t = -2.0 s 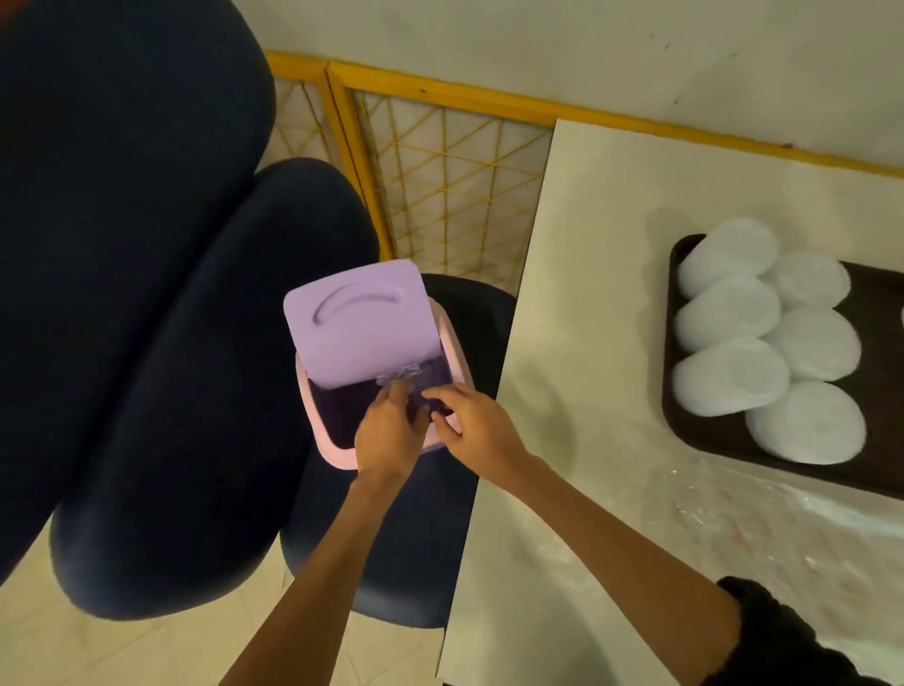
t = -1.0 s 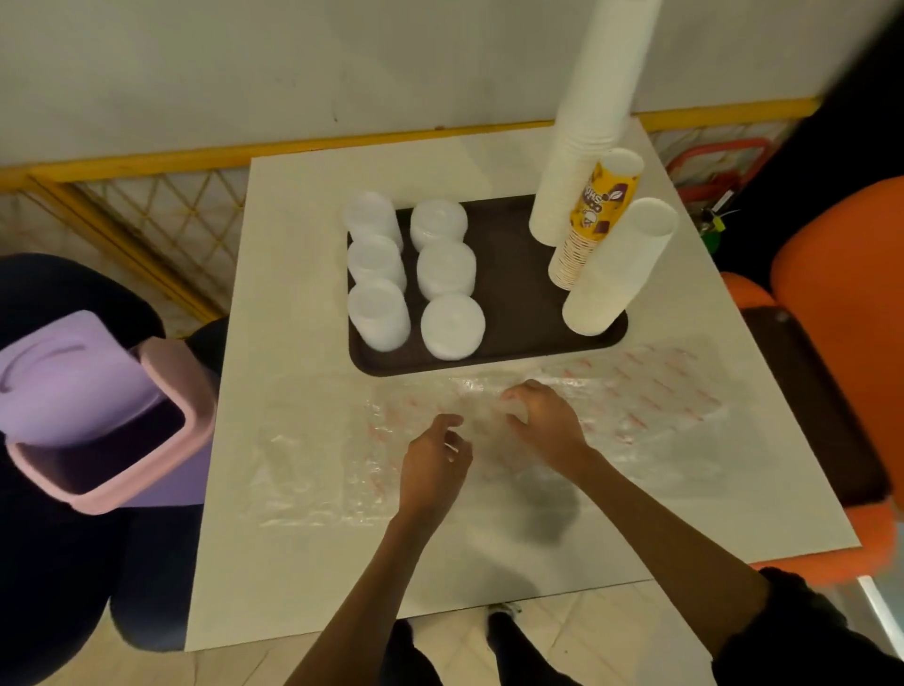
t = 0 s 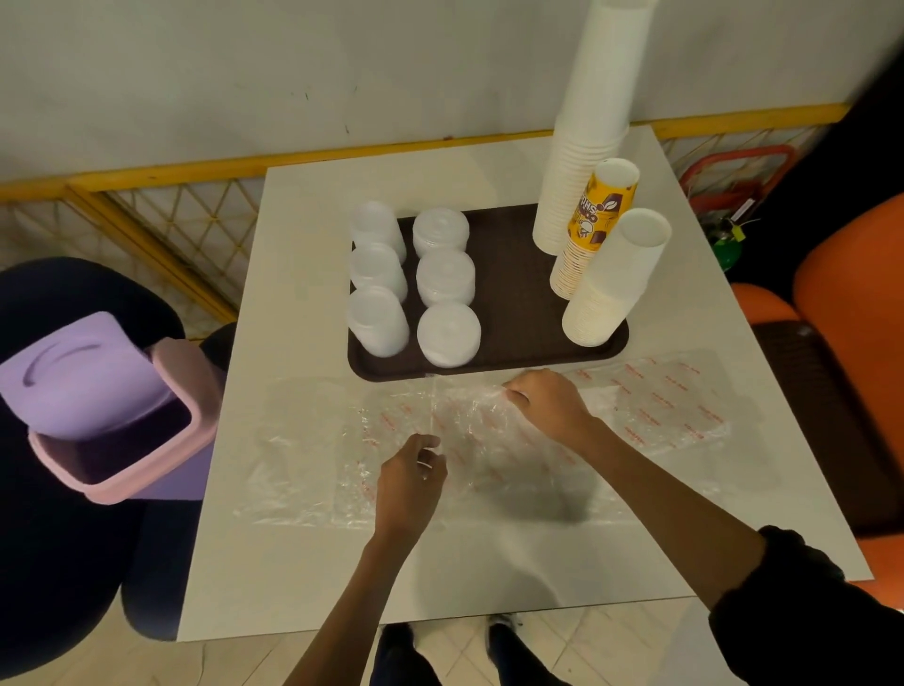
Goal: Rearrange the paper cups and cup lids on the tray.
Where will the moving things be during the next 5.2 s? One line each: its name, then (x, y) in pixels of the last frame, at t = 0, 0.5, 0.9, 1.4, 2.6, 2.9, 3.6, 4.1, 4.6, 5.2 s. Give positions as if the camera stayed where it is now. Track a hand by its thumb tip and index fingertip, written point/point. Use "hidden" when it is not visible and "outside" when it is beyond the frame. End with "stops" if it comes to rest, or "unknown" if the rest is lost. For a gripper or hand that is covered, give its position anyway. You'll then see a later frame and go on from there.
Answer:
clear plastic wrapper: (516, 417) (482, 386) (500, 373) (505, 417) (502, 365) (491, 367) (501, 376) (499, 393) (455, 405) (310, 426)
left hand: (436, 452)/(435, 437) (448, 448)/(434, 434) (489, 404)/(498, 403) (446, 393)/(458, 401) (446, 351)/(438, 331) (441, 350)/(419, 336) (448, 395)/(453, 386) (416, 400)/(436, 403) (395, 394)/(407, 406) (276, 472)/(272, 459)
right hand: (503, 386)/(506, 387) (504, 364)/(497, 374) (550, 342)/(531, 346) (553, 370)/(539, 378) (552, 349)/(557, 324) (540, 364)/(536, 349) (538, 387)/(521, 378) (566, 359)/(538, 364) (491, 386)/(491, 355) (272, 418)/(270, 408)

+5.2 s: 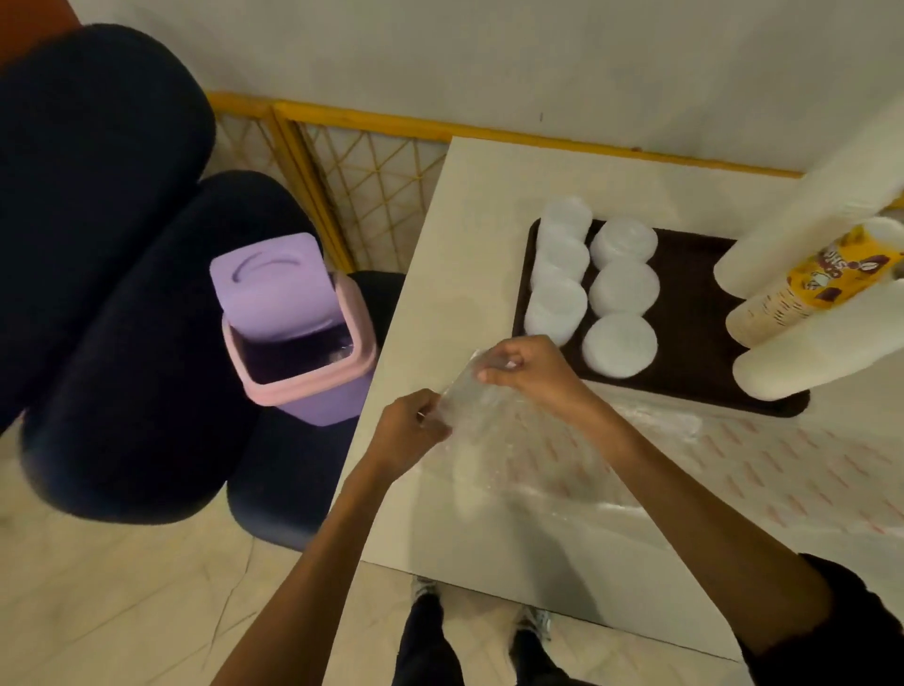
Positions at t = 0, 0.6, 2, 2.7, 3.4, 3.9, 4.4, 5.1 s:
clear plastic wrapper: (468, 392) (312, 331) hidden hidden hidden hidden hidden hidden
clear plastic wrapper: hidden hidden (612, 430) (612, 430) (613, 406) (688, 395) (698, 388) (710, 386)
left hand: (448, 426)/(446, 413) (306, 332)/(302, 325) (533, 399)/(528, 380) (561, 436)/(555, 416) (530, 409)/(526, 398) (629, 392)/(642, 397) (639, 378)/(648, 379) (654, 317)/(659, 324)
right hand: (475, 377)/(472, 367) (307, 323)/(309, 314) (559, 393)/(553, 388) (598, 402)/(596, 380) (628, 385)/(628, 387) (734, 381)/(718, 376) (756, 389)/(755, 399) (765, 379)/(745, 369)

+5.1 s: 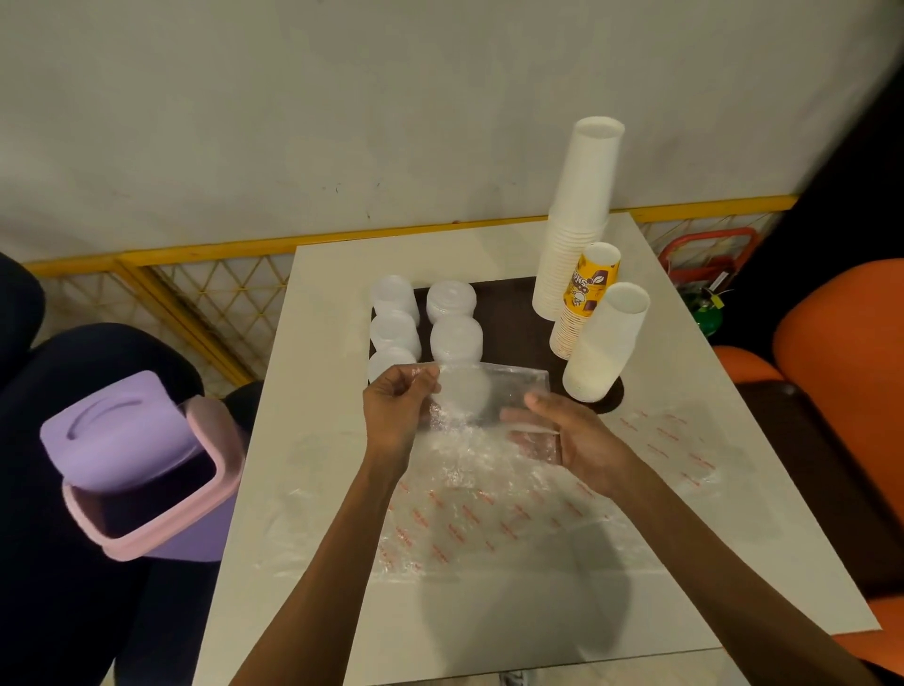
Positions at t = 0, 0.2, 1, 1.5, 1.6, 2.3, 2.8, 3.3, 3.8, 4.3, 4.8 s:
clear plastic wrapper: (483, 414) (481, 428) (482, 428) (484, 446) (485, 445) (394, 451) (190, 458) (136, 460) (159, 464) (174, 472) hidden
left hand: (433, 368)/(434, 373) (434, 386)/(421, 388) (444, 431)/(448, 430) (431, 448)/(447, 444) (423, 452)/(442, 451) (357, 464)/(371, 488) (214, 474)/(207, 461) (151, 472)/(159, 462) (182, 483)/(164, 462) (344, 469)/(336, 442) (430, 503)/(420, 474)
right hand: (521, 395)/(509, 391) (518, 424)/(509, 411) (521, 430)/(512, 427) (536, 428)/(524, 420) (539, 413)/(523, 411) (426, 423)/(423, 419) (204, 449)/(209, 438) (146, 462)/(156, 453) (180, 476)/(187, 452) (365, 464)/(363, 454) (468, 481)/(463, 443)

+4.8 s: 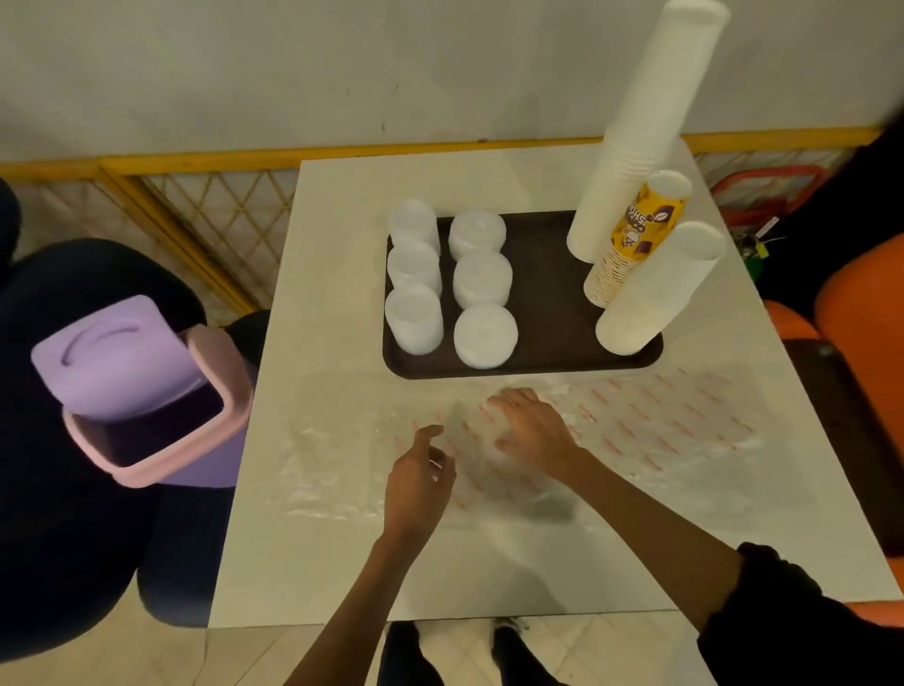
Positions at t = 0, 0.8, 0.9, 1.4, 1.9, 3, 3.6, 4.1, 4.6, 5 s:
clear plastic wrapper: (480, 424) (454, 424) (461, 404) (496, 362) (505, 355) (511, 343) (511, 360) (508, 389) (447, 408) (335, 413)
left hand: (451, 453)/(441, 423) (395, 468)/(392, 450) (393, 466)/(392, 452) (465, 398)/(475, 403) (445, 354)/(445, 366) (463, 323)/(438, 310) (455, 369)/(463, 361) (443, 381)/(461, 390) (409, 408)/(411, 395) (309, 446)/(307, 442)
right hand: (491, 431)/(485, 392) (479, 410)/(479, 406) (480, 399)/(481, 393) (541, 351)/(525, 345) (567, 328)/(563, 347) (568, 330)/(577, 289) (568, 372)/(558, 358) (559, 360)/(531, 375) (477, 373)/(466, 361) (348, 388)/(337, 374)

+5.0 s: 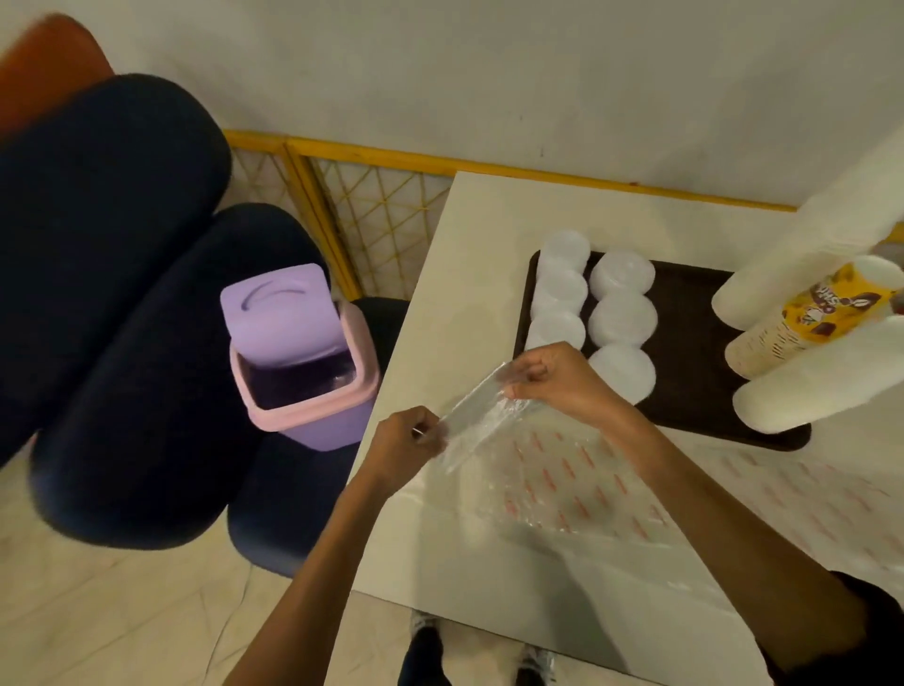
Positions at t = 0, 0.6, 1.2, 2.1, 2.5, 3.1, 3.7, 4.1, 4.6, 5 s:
clear plastic wrapper: (477, 413) (316, 357) (312, 366) hidden hidden hidden hidden hidden hidden hidden
red-printed plastic sleeve: (692, 498) (692, 498) (692, 498) (692, 498) (692, 498) (670, 490) (688, 464) (697, 411) (712, 375) (723, 361)
left hand: (445, 437)/(444, 433) (314, 356)/(311, 347) (309, 380)/(304, 366) (548, 455)/(539, 432) (591, 482)/(581, 457) (575, 481)/(572, 463) (577, 409)/(598, 439) (679, 364)/(694, 379) (734, 261)/(751, 264) (798, 237)/(809, 241)
right hand: (504, 393)/(496, 378) (312, 342)/(316, 337) (316, 373)/(320, 349) (588, 451)/(585, 436) (644, 474)/(646, 427) (658, 448)/(654, 447) (744, 370)/(739, 361) (825, 332)/(816, 329) outside/(892, 327) outside

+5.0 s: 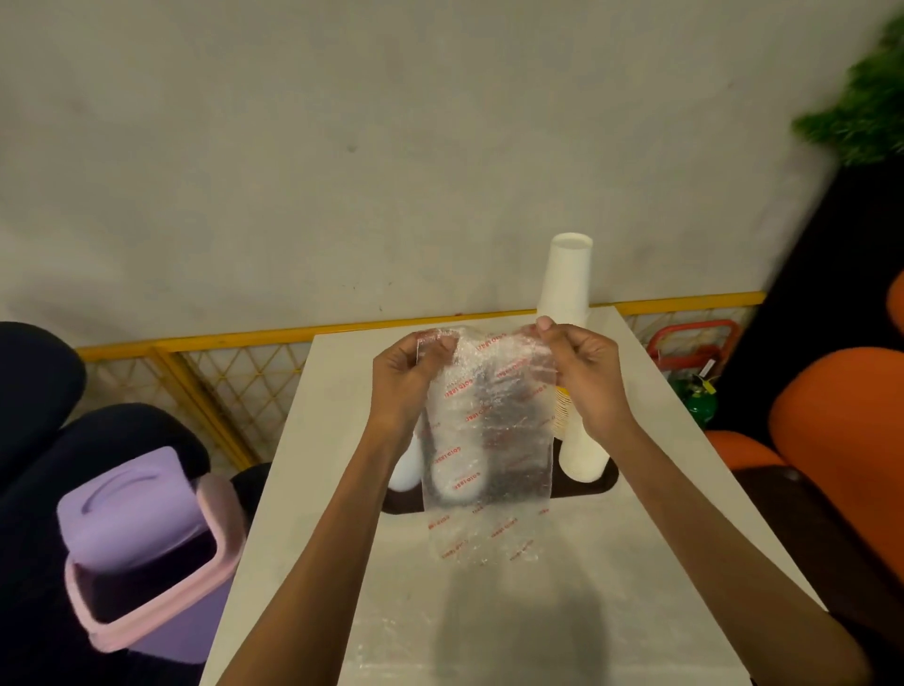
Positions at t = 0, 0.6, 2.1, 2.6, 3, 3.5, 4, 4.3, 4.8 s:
red-printed plastic sleeve: (487, 431) (490, 432) (496, 478) (504, 472) (494, 473) (490, 477) (492, 491) (479, 484) (370, 520)
left hand: (450, 340)/(456, 341) (450, 337)/(440, 336) (453, 433)/(466, 440) (450, 424)/(472, 437) (462, 472)/(458, 461) (448, 477)/(457, 465) (440, 499)/(464, 469) (429, 475)/(434, 461) (323, 551)/(305, 529)
right hand: (537, 324)/(522, 328) (528, 360)/(529, 336) (551, 414)/(539, 410) (530, 450)/(531, 437) (519, 477)/(519, 451) (528, 475)/(518, 461) (515, 484)/(506, 476) (490, 463)/(487, 450) (371, 499)/(366, 482)

